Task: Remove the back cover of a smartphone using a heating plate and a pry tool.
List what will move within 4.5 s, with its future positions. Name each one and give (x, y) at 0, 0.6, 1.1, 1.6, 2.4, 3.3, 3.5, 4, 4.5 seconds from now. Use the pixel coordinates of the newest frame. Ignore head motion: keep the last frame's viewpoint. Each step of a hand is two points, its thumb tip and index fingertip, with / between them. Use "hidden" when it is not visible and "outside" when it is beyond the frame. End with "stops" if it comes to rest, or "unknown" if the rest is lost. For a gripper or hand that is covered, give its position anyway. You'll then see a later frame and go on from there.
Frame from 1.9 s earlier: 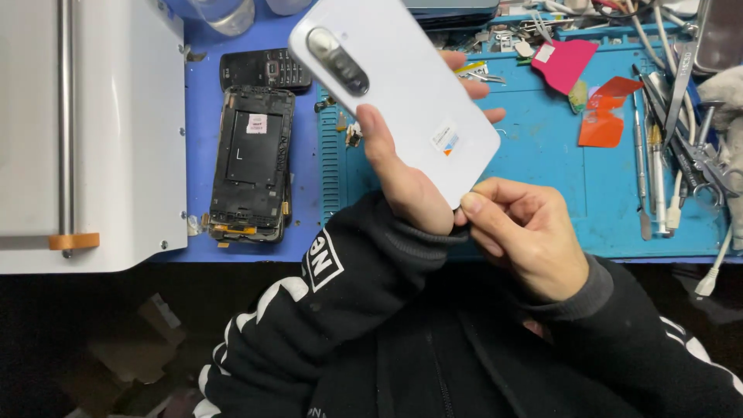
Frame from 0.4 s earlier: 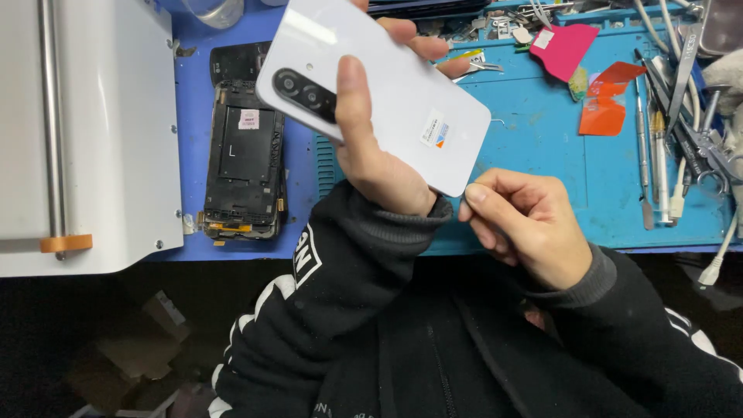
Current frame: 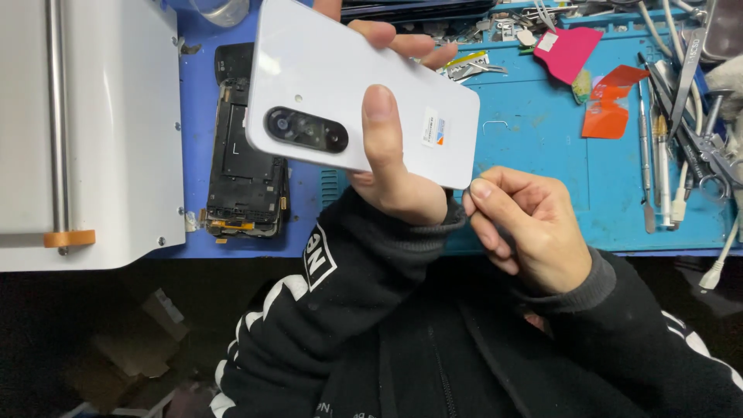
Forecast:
white smartphone: (358, 99) (386, 90) (363, 85) (410, 80) (365, 111) (384, 82) (392, 73) (374, 96) (381, 80)
left hand: (383, 95)/(345, 19) (361, 46)/(422, 37) (330, 93)/(345, 2) (394, 39)/outside (394, 88)/(308, 21) (374, 67)/(384, 13) (368, 55)/(407, 9) (368, 74)/(378, 28) (376, 54)/outside
right hand: (481, 184)/(469, 211) (476, 194)/(465, 223) (477, 190)/(467, 217) (470, 200)/(460, 229) (496, 164)/(478, 188) (501, 165)/(484, 189) (494, 174)/(482, 200) (496, 161)/(482, 189) (490, 169)/(478, 193)

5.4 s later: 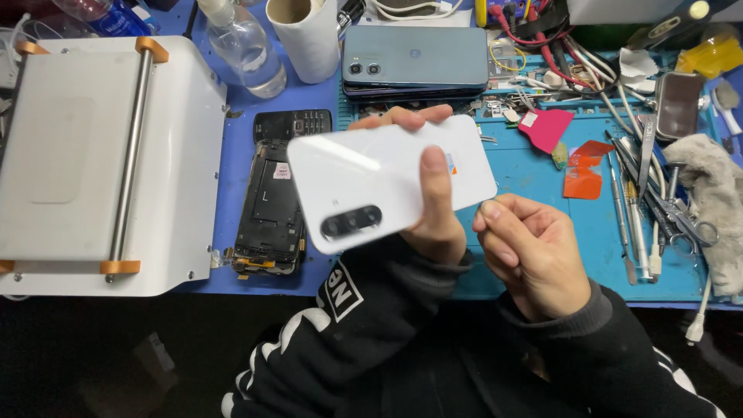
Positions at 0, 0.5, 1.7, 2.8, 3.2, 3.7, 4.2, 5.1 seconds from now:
white smartphone: (389, 182) (395, 183) (393, 169) (415, 197) (402, 178) (492, 229) (487, 219) (474, 213)
left hand: (428, 148)/(393, 116) (438, 147)/(396, 117) (443, 134)/(396, 107) (479, 167)/(406, 148) (467, 153)/(391, 122) (341, 242)/(450, 181) (433, 164)/(517, 183) (447, 173)/(496, 212)
right hand: (491, 208)/(477, 229) (494, 207)/(481, 228) (492, 213)/(481, 233) (506, 191)/(493, 208) (497, 198)/(487, 218) (591, 185)/(573, 205) (555, 191)/(544, 200) (540, 202)/(532, 202)

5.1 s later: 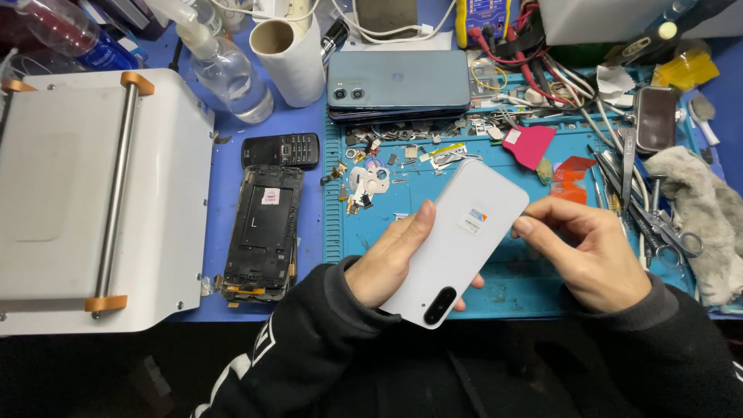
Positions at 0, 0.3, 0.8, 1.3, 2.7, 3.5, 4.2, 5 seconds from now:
white smartphone: (457, 242) (458, 237) (448, 235) (461, 232) (451, 232) (453, 226) stops
thin pry tool: hidden hidden hidden (522, 209) (505, 217) (502, 213) (498, 209) (520, 202)
left hand: (428, 204)/(480, 239) (419, 193)/(479, 216) (425, 190)/(477, 224) (427, 187)/(496, 217) (406, 185)/(475, 196) (410, 180)/(479, 198) (410, 179)/(481, 201) (400, 211)/(478, 200)
right hand: (523, 227)/(515, 226) (529, 217)/(521, 219) (518, 224)/(511, 227) (525, 211)/(515, 214) (514, 209)/(505, 215) (510, 204)/(503, 209) (500, 209)/(494, 216) (512, 202)/(510, 200)

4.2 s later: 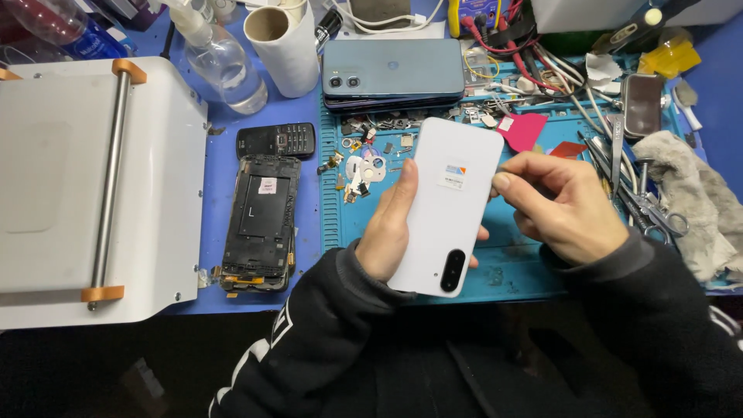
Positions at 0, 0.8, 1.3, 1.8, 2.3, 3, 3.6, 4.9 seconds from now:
white smartphone: (447, 207) (450, 206) (458, 195) (449, 206) (446, 208) (453, 207) stops
thin pry tool: (493, 189) (515, 181) (530, 176) (515, 184) (526, 190) (535, 195) (527, 195) (536, 198)
left hand: (407, 158)/(477, 181) (398, 189)/(474, 181) (401, 175)/(465, 175) (404, 126)/(481, 129) (425, 147)/(497, 158) (428, 147)/(502, 160) (431, 151)/(508, 160) (428, 150)/(502, 163)
right hand: (495, 190)/(489, 197) (507, 182)/(505, 180) (500, 172)/(504, 169) (497, 183)/(498, 176) (497, 193)/(496, 179) (509, 199)/(510, 184) (512, 195)/(515, 187) (508, 193)/(511, 185)

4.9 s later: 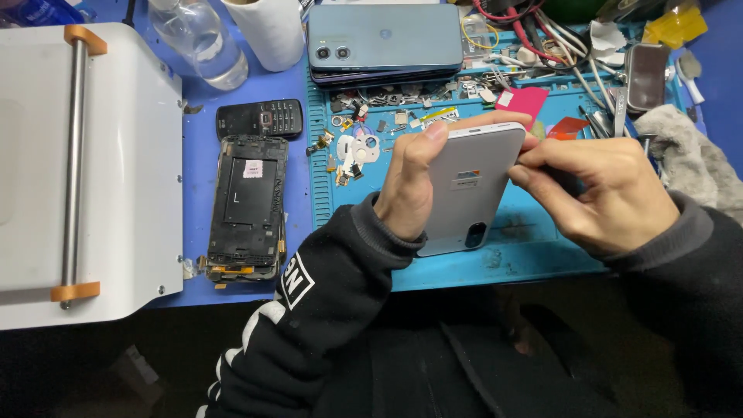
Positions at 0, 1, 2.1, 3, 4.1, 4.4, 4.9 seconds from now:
white smartphone: (468, 188) (472, 191) (473, 182) (455, 178) (455, 179) (460, 180) (464, 180)
thin pry tool: (550, 176) (533, 177) (528, 170) (526, 154) (505, 150) (514, 153) (528, 153)
left hand: (439, 125)/(517, 138) (443, 133)/(530, 134) (431, 108)/(513, 111) (416, 98)/(499, 96) (412, 97)/(498, 95) (419, 98)/(506, 97) (423, 95)/(507, 98)
right hand: (520, 171)/(524, 162) (522, 181)/(525, 177) (516, 170)/(515, 166) (503, 160)/(498, 152) (500, 163)/(507, 151) (506, 164)/(509, 156) (514, 162)/(509, 152)

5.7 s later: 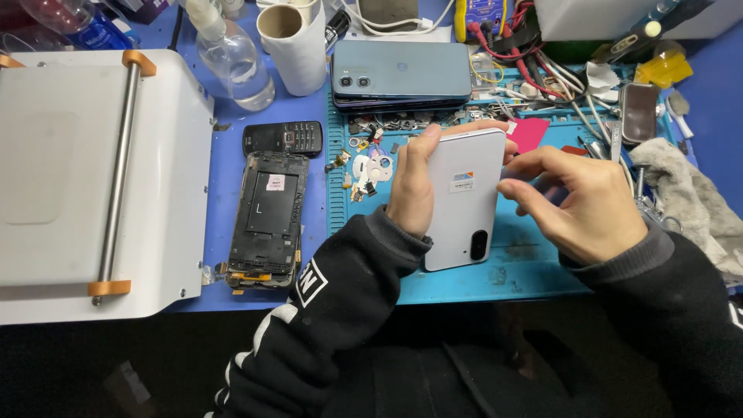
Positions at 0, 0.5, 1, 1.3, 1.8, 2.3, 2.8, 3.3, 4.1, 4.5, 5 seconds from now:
thin pry tool: (520, 180) (523, 180) (527, 180) (519, 181) (527, 176) (528, 175) (531, 171) (551, 149) (549, 173) (535, 178) (531, 182)
left hand: (429, 123)/(502, 132) (430, 124)/(504, 129) (424, 122)/(498, 127) (427, 123)/(497, 125) (433, 125)/(502, 126) (435, 123)/(502, 128) (440, 123)/(502, 129) (446, 128)/(505, 135) (451, 130)/(511, 134) (449, 127)/(510, 130) (445, 124)/(510, 129)
right hand: (508, 188)/(512, 174) (507, 187)/(505, 174) (507, 184)/(505, 174) (500, 187)/(501, 179) (510, 181)/(511, 169) (509, 178)/(509, 170) (513, 171)/(512, 164) (524, 148)/(521, 144) (526, 173)/(522, 168) (518, 184)/(514, 173) (516, 189)/(514, 185)

